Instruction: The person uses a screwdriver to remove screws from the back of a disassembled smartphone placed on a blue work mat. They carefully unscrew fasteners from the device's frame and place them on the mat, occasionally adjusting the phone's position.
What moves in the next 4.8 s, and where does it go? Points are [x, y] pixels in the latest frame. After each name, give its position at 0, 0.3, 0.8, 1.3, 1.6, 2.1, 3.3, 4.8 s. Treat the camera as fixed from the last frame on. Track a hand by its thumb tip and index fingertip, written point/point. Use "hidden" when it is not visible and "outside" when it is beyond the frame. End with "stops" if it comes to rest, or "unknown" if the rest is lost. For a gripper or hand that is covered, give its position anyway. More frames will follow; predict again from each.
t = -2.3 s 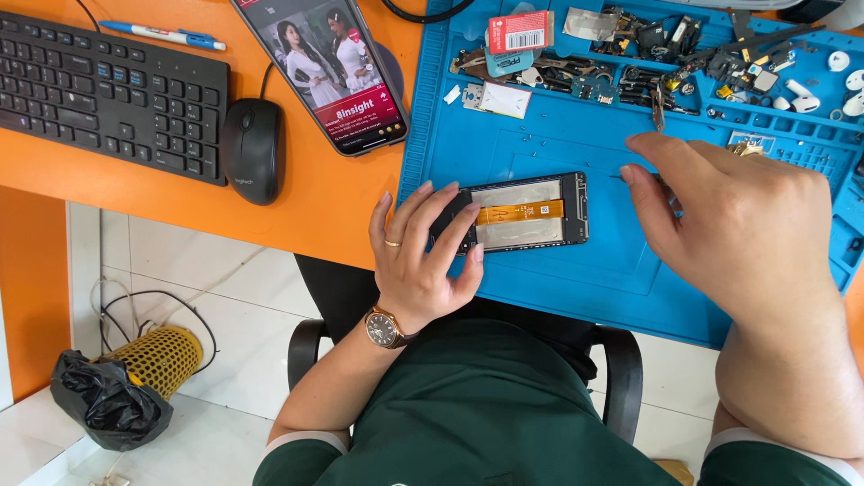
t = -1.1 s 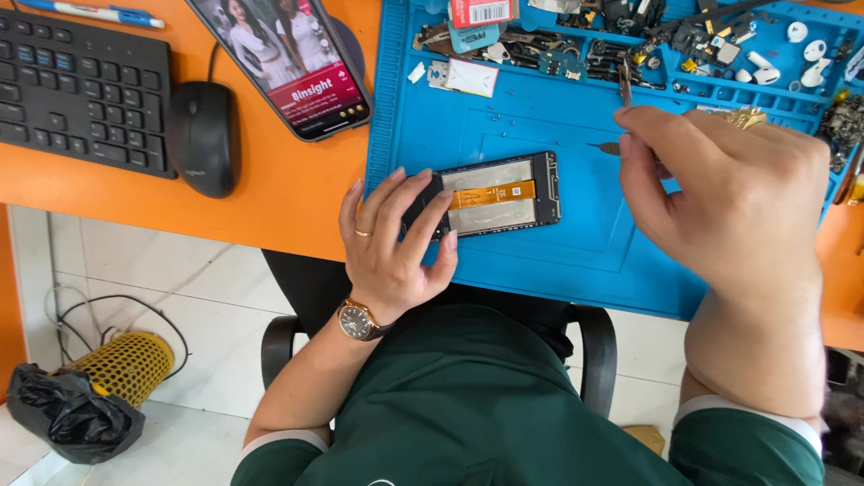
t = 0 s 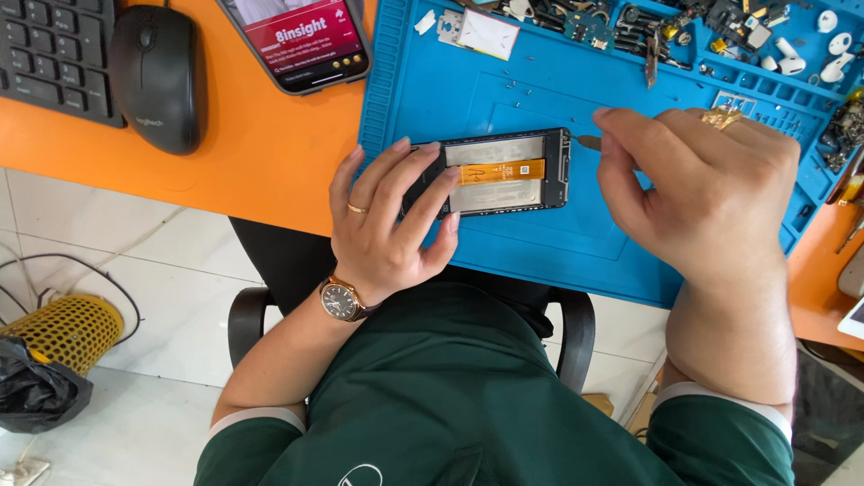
left hand: [455, 210]/[454, 173] [455, 211]/[454, 175] [457, 213]/[451, 174] [457, 213]/[452, 176] [453, 211]/[453, 178] [455, 213]/[453, 174] [457, 215]/[452, 178] [557, 131]/[553, 136]
right hand: [606, 135]/[600, 123] [611, 133]/[605, 121] [611, 123]/[602, 110] [607, 131]/[599, 108] [602, 142]/[589, 103] [620, 127]/[600, 105] [618, 118]/[604, 103] [612, 154]/[592, 135]

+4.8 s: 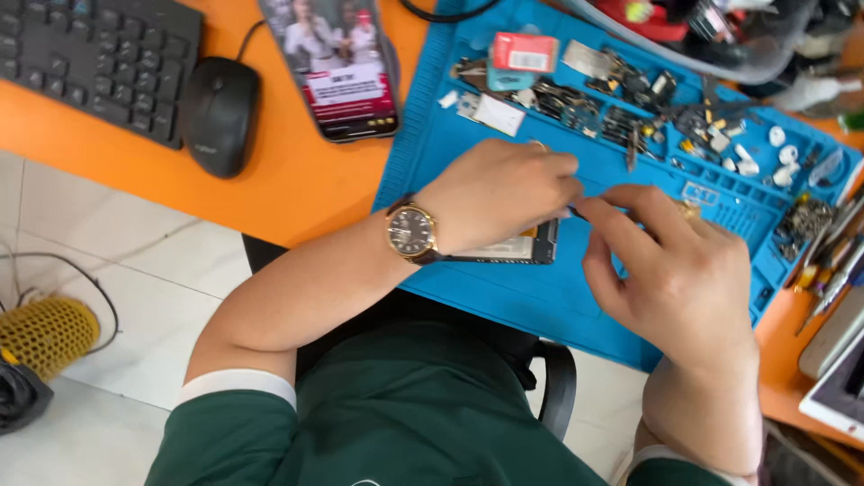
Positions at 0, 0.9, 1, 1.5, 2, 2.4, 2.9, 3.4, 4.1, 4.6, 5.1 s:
yellow-handled precision screwdriver: [626, 232] [685, 233] [682, 230] [675, 227] [672, 228] [672, 233] [666, 244] [661, 245] [648, 222] [651, 220] [639, 229]
left hand: [555, 202]/[552, 205] [555, 188]/[556, 196] [553, 184]/[560, 190] [556, 182]/[560, 194] [566, 180]/[566, 193] [550, 153]/[552, 149] [401, 115]/[388, 82] [349, 95]/[276, 37] [292, 86]/[279, 58] [302, 81]/[281, 56] [304, 79]/[286, 62]
right hand: [599, 226]/[584, 209] [674, 206]/[673, 203] [673, 202]/[670, 201] [658, 200]/[660, 196] [654, 202]/[658, 198] [652, 204]/[658, 201] [647, 217]/[647, 214] [638, 218]/[642, 214] [605, 208]/[617, 187] [589, 221]/[596, 221] [574, 230]/[580, 236]

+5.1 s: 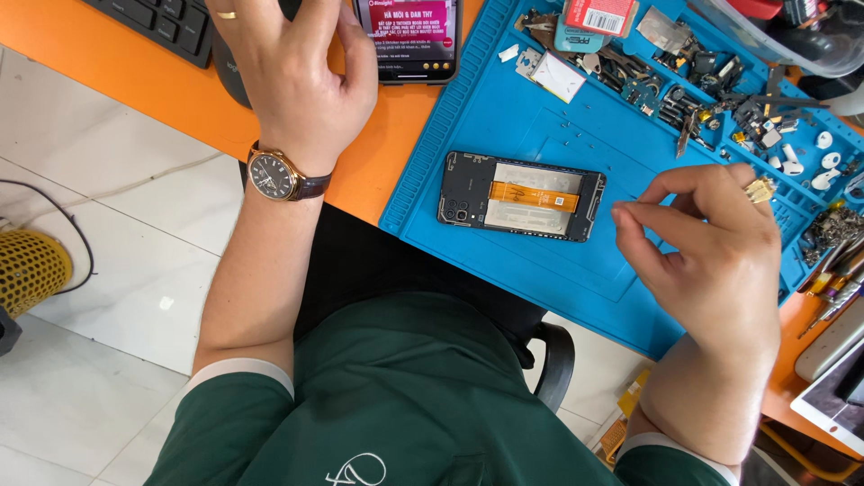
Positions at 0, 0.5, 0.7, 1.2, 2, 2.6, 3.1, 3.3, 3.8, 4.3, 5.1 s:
yellow-handled precision screwdriver: [693, 211] [707, 196] [706, 209] [697, 214] [701, 212] [702, 217] [700, 219] [700, 220] [683, 227] [649, 241] hidden
right hand: [620, 206]/[626, 213] [635, 192]/[637, 198] [652, 181]/[660, 156] [674, 193]/[666, 165] [668, 191]/[680, 162] [681, 186]/[680, 164] [679, 187]/[677, 169] [679, 189]/[676, 170] [674, 194]/[655, 185] [642, 211]/[612, 201] [597, 246]/[584, 220]

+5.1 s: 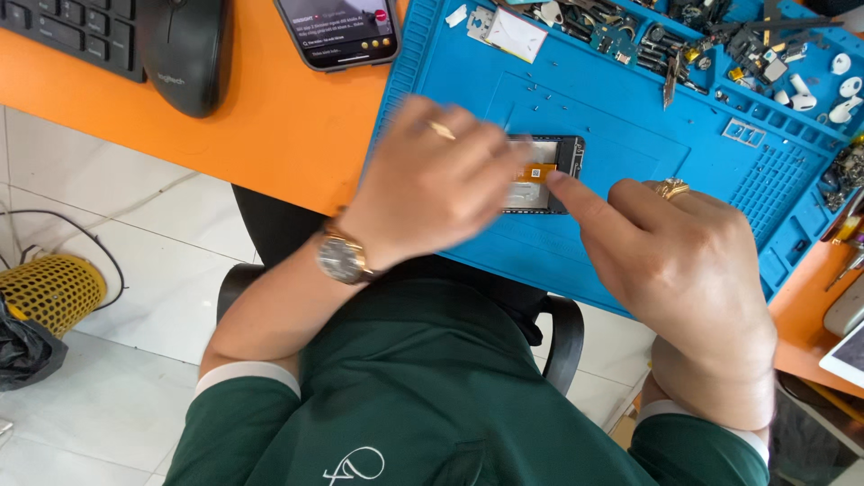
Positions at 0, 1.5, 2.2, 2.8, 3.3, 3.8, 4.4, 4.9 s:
yellow-handled precision screwdriver: hidden [633, 210] [726, 176] [687, 177] [688, 178] [647, 183] [635, 185] [624, 189]
left hand: [504, 163]/[517, 139] [568, 176]/[552, 171] [558, 153]/[554, 168] [509, 72]/[505, 95] [505, 86]/[504, 94] [541, 198]/[547, 166] [557, 211]/[566, 158] [554, 213]/[559, 159]
right hand: [580, 213]/[561, 186] [577, 218]/[583, 176] [690, 164]/[699, 140] [657, 148]/[650, 112] [658, 145]/[655, 122] [622, 158]/[610, 144] [624, 155]/[604, 140] [594, 186]/[587, 146]

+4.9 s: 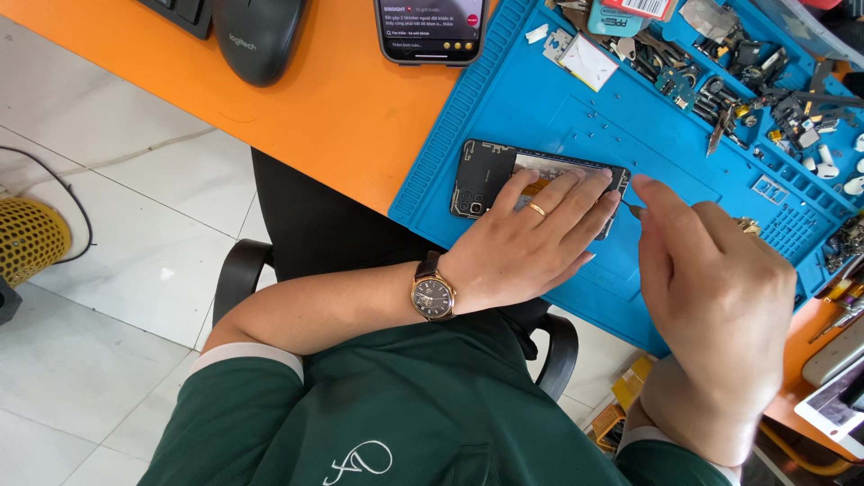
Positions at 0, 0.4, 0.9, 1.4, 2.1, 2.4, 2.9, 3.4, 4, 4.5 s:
yellow-handled precision screwdriver: [672, 231] [686, 226] [680, 238] [699, 233] [710, 229] [708, 229] [755, 238] [718, 225] [686, 238] [686, 238]
left hand: [596, 242]/[614, 193] [602, 207]/[612, 190] [613, 189]/[610, 188] [614, 171]/[615, 189] [616, 172]/[625, 178] [615, 173]/[618, 182] [622, 164]/[625, 179] [580, 128]/[586, 117] [584, 269]/[609, 225] [579, 269]/[604, 227]
right hand: [642, 223]/[642, 185] [658, 223]/[667, 176] [664, 220]/[652, 193] [666, 222]/[670, 190] [651, 223]/[666, 188] [650, 222]/[672, 187] [731, 203]/[733, 190] [689, 203]/[705, 177] [667, 209]/[659, 196] [663, 214]/[655, 196]

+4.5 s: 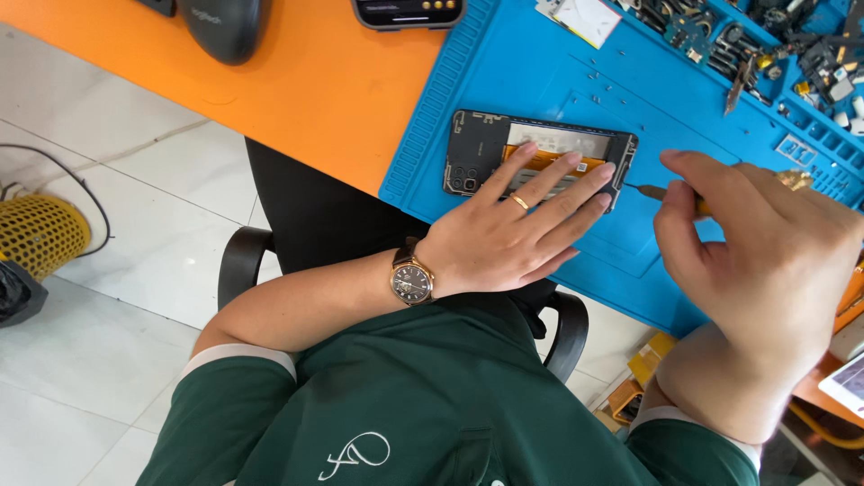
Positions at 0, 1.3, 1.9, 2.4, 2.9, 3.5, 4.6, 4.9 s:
right hand: [673, 180]/[665, 160] [681, 175]/[677, 146] [673, 180]/[666, 157] [667, 178]/[665, 156] [660, 189]/[645, 173] [674, 169]/[676, 146] [627, 207]/[636, 169] [630, 203]/[647, 154]

